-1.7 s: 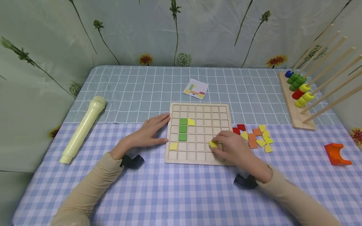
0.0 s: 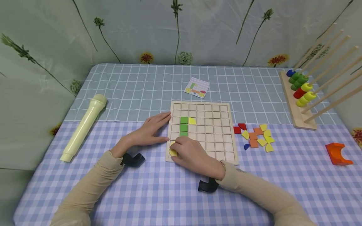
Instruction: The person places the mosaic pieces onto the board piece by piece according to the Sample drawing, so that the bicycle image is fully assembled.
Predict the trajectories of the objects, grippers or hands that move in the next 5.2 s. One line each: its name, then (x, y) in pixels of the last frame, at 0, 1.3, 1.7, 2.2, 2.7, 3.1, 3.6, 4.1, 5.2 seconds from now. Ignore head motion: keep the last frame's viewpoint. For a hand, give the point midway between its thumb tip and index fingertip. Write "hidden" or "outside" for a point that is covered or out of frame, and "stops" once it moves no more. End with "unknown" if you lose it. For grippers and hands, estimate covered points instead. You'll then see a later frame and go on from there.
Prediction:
yellow quarter-circle mosaic piece: (245, 134) (245, 134) (246, 134) (246, 135) (245, 134) (245, 133) (232, 138) (209, 143) (185, 145)
right hand: (170, 154) (214, 137) (232, 134) (245, 136) (244, 135) (244, 135) (231, 138) (207, 143) (182, 146)

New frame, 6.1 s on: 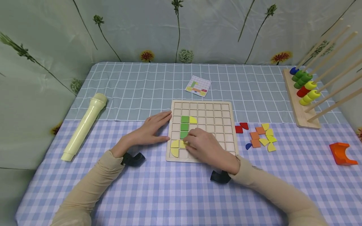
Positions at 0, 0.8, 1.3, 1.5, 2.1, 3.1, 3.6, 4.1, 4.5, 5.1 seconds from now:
yellow quarter-circle mosaic piece: (266, 126) (266, 126) (266, 126) (266, 126) (266, 127) (263, 126) (245, 133) (227, 140) (211, 145) (193, 152)
right hand: (183, 144) (219, 136) (245, 133) (256, 132) (265, 129) (261, 129) (245, 136) (225, 141) (209, 146) (191, 153)

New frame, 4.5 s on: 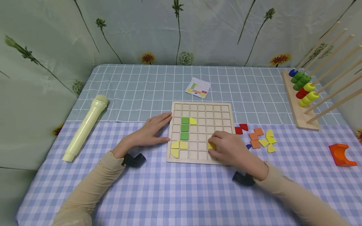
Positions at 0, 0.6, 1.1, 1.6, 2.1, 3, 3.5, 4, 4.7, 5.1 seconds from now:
yellow quarter-circle mosaic piece: (211, 146) (193, 152) (185, 155) (182, 154) stops
right hand: (209, 146) (191, 154) (184, 156) (179, 157) (181, 154) (219, 140) (243, 139) (258, 136) (257, 132) (257, 129)

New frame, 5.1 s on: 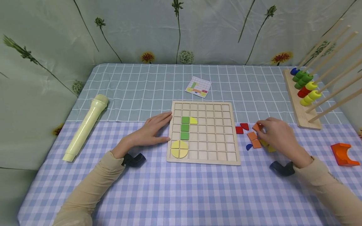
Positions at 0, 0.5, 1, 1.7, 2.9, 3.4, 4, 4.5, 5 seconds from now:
orange square mosaic piece: (257, 127) (248, 129) (232, 138) (209, 144) (193, 145) stops
right hand: (258, 129) (249, 132) (233, 140) (208, 145) (191, 145) (192, 145) (219, 137) (242, 136) (251, 137)

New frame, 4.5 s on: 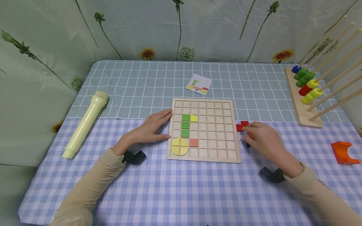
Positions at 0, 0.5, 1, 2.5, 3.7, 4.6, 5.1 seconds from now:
orange square mosaic piece: (252, 133) (252, 133) (251, 133) (213, 140) (202, 143) stops
right hand: (242, 134) (252, 135) (250, 136) (211, 141) (200, 144) (225, 140) (246, 142)

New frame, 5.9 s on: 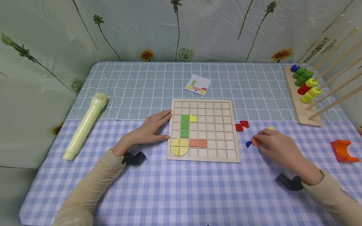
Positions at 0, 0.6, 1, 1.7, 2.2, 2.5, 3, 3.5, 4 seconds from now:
orange square mosaic piece: (256, 141) (253, 140) (244, 141) (226, 142) (217, 143) (214, 143) stops
right hand: (255, 144) (253, 142) (244, 143) (226, 144) (216, 144) (213, 144) (210, 145) (217, 140) (237, 131)

